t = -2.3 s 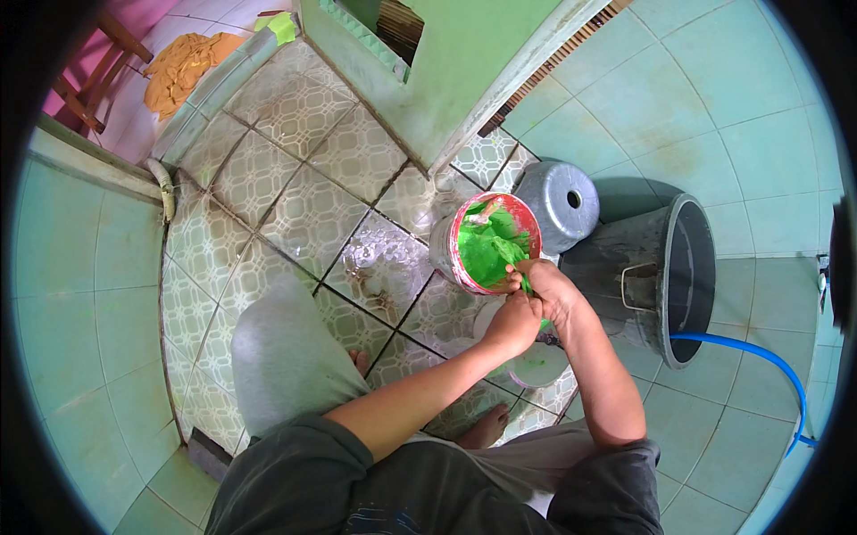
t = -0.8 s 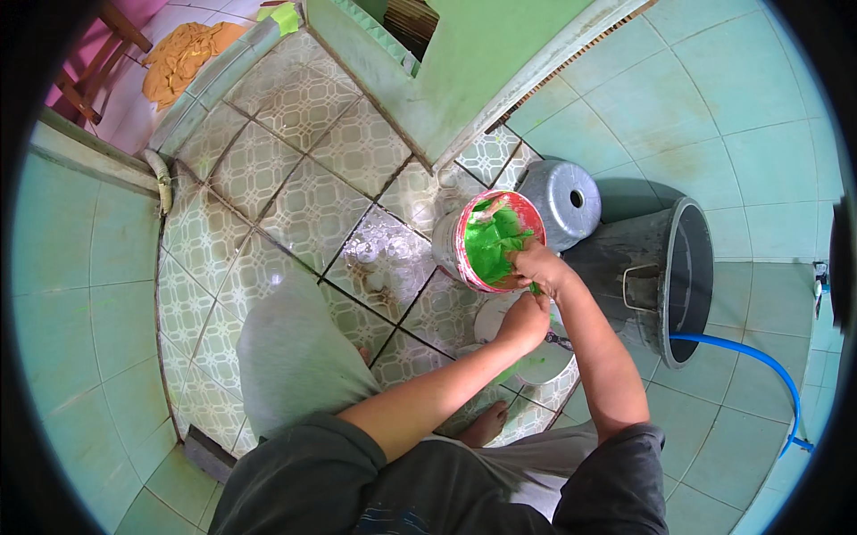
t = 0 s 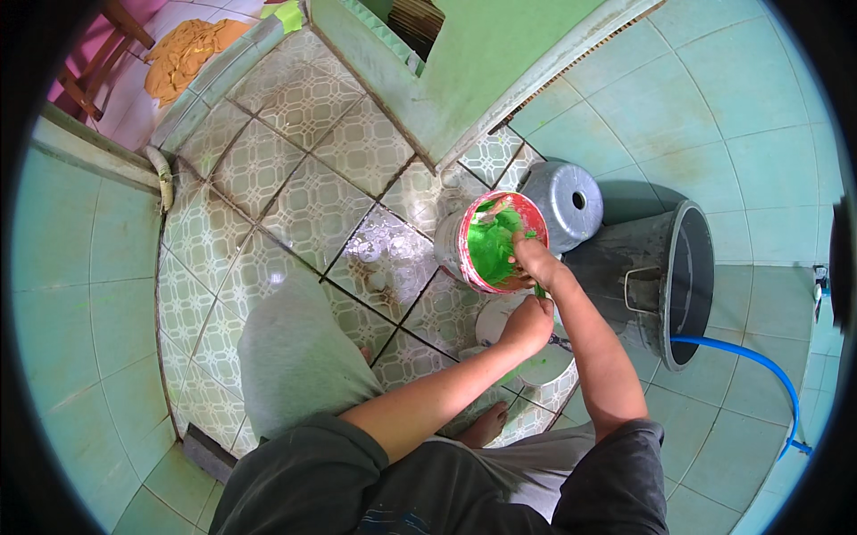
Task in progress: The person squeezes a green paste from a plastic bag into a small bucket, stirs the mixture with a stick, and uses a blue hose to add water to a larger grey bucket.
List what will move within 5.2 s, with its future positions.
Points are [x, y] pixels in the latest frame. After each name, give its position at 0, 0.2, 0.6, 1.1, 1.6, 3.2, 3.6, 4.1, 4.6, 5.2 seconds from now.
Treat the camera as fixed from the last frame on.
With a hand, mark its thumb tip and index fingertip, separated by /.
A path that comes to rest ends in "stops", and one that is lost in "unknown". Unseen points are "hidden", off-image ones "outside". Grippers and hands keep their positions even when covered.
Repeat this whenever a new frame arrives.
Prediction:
crumpled, nearly empty plastic bag with green residue: [537, 285] [537, 285] [537, 284] [537, 283] [540, 288] [522, 322] [569, 330] [586, 329] [559, 343] [530, 331]
left hand: [545, 296]/[539, 310] [546, 295]/[539, 309] [546, 297]/[539, 312] [546, 299]/[541, 314] [546, 301]/[540, 315] [525, 285]/[525, 289] [570, 304]/[571, 295] [584, 313]/[588, 305] [559, 304]/[552, 306] [554, 299]/[548, 301]
right hand: [514, 244]/[510, 262] [515, 242]/[511, 256] [513, 243]/[510, 252] [515, 244]/[512, 244] [515, 245]/[519, 244] [550, 274]/[542, 256] [573, 340]/[594, 304] [581, 342]/[605, 315] [568, 350]/[567, 330] [515, 362]/[513, 363]

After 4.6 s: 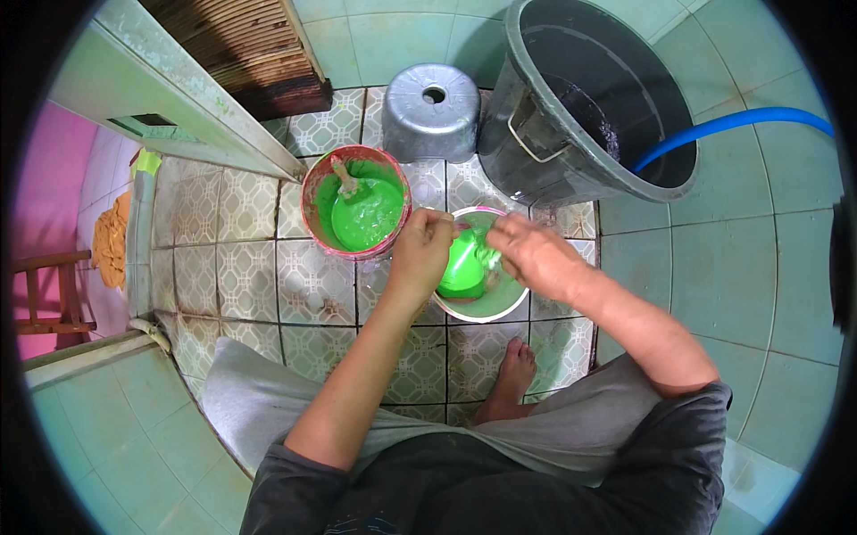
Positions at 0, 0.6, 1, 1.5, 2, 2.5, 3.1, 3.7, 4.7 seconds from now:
crumpled, nearly empty plastic bag with green residue: [490, 255] [493, 252] [492, 252] [496, 249] [568, 218] [536, 247] [543, 249] [569, 220] hidden
plastic bag full of green paste: [462, 265] [462, 265] [462, 265] [462, 265] [478, 265] [476, 275] [501, 262] [445, 305] [376, 321]
small white bucket: [479, 267] [479, 267] [479, 267] [479, 267] [479, 267] [476, 264] [485, 259] [594, 288] [619, 311]
left hand: [450, 217]/[452, 222] [436, 216]/[440, 222] [441, 235]/[433, 226] [432, 272]/[421, 252] [481, 251]/[473, 228] [471, 255]/[464, 252] [486, 242]/[477, 240] [446, 253]/[420, 261] [380, 276]/[371, 279]
right hand: [510, 256]/[490, 235] [495, 293]/[496, 294] [493, 294]/[489, 291] [486, 294]/[477, 277] [554, 228]/[563, 212] [524, 254]/[533, 228] [526, 254]/[541, 236] [576, 257]/[577, 242] [592, 287]/[593, 271]

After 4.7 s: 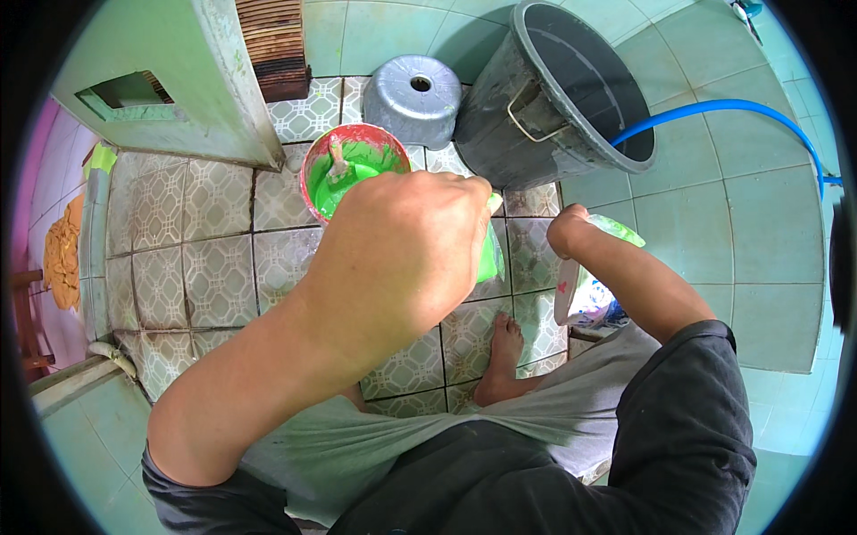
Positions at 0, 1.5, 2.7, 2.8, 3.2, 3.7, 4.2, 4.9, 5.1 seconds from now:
crumpled, nearly empty plastic bag with green residue: hidden [619, 237] [514, 246] stops
plastic bag full of green paste: [486, 254] [519, 220] [567, 226] [577, 225] [603, 222] [529, 231] [456, 250] [335, 314] [340, 293]
small white bucket: [596, 274] [522, 245] stops
left hand: [480, 214]/[463, 221] [498, 174]/[483, 169] [562, 183]/[548, 180] [575, 186]/[559, 185] [597, 182]/[580, 184] [524, 188]/[502, 191] [467, 202]/[436, 204] [349, 296]/[326, 293] [347, 286]/[331, 282]
right hand: [570, 255]/[567, 242] [597, 221]/[595, 203] [547, 242]/[539, 230] [549, 246]/[543, 237] [548, 231]/[544, 220] [549, 209]/[554, 191] [483, 221]/[486, 194] [364, 299]/[361, 284] [360, 288]/[360, 275]

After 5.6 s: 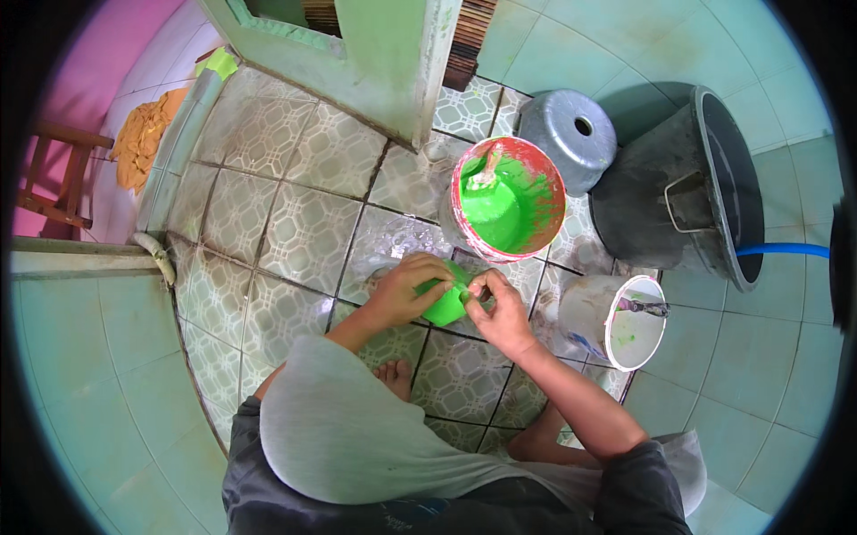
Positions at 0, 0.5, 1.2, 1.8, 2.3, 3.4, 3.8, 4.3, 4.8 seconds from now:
plastic bag full of green paste: [445, 297] [449, 297] [449, 301] [460, 301] stops
left hand: [446, 288]/[449, 280] [453, 287]/[451, 279] [458, 291]/[458, 282] [464, 304]/[474, 290] [463, 300]/[470, 287] [468, 301]/[473, 292] [467, 302]/[473, 292] [469, 300]/[477, 290] [457, 290]/[462, 283]
right hand: [470, 299]/[478, 291] [478, 292]/[477, 281] [476, 298]/[478, 281] [476, 301]/[478, 301] [473, 301]/[480, 281] [487, 298]/[482, 306] [487, 309]/[487, 291] [476, 306]/[475, 307] [503, 315]/[504, 325]

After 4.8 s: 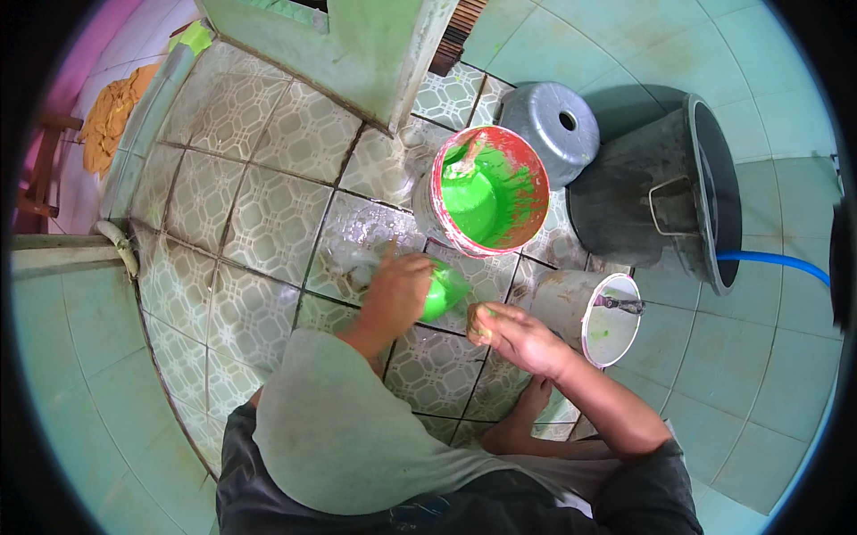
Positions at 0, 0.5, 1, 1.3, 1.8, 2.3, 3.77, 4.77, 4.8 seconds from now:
plastic bag full of green paste: [438, 290] [439, 293] [442, 293] [443, 295] [441, 292] [442, 295] [559, 285] [576, 242] [575, 242]
small torn scrap of plastic: hidden hidden hidden [477, 302] [592, 316] hidden hidden hidden hidden
left hand: [430, 283]/[436, 275] [429, 284]/[435, 273] [434, 287]/[440, 276] [437, 291]/[444, 281] [433, 303]/[446, 290] [433, 303]/[445, 293] [545, 222]/[542, 226] [516, 220]/[527, 212] [516, 221]/[527, 213]
right hand: [481, 311]/[482, 322] [466, 301]/[465, 269] [473, 294]/[479, 282] [483, 305]/[477, 305] [594, 318]/[593, 319] [609, 328]/[610, 314] [563, 280]/[538, 252] [558, 226]/[554, 235] [558, 227]/[554, 235]

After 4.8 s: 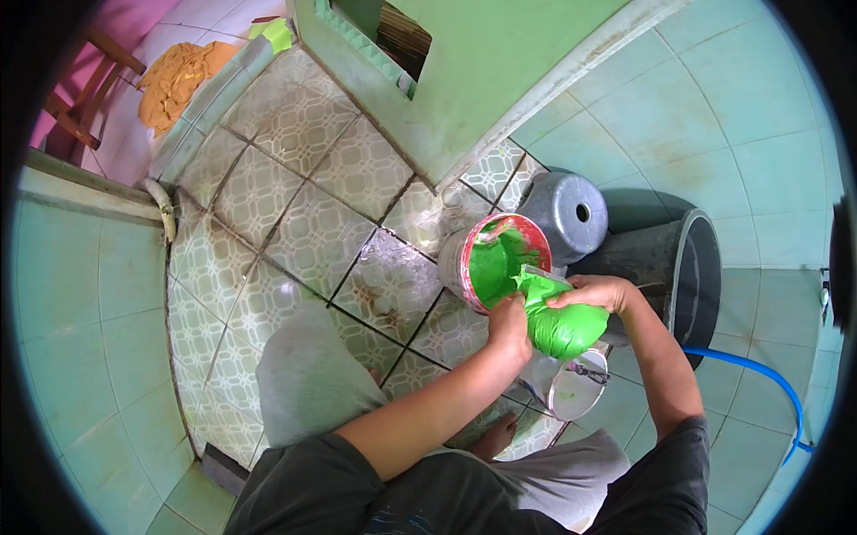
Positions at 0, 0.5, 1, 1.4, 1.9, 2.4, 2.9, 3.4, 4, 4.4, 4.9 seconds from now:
plastic bag full of green paste: [561, 318] [561, 321] [561, 323] [562, 327] [564, 332] [565, 334] [564, 336] [559, 328] [558, 333] [556, 337] [553, 340]
left hand: [519, 291]/[529, 286] [518, 297]/[530, 290] [514, 298]/[528, 295] [516, 297]/[528, 296] [525, 297]/[529, 294] [524, 301]/[529, 293] [524, 296]/[534, 294] [517, 288]/[534, 287] [526, 286]/[535, 295] stops

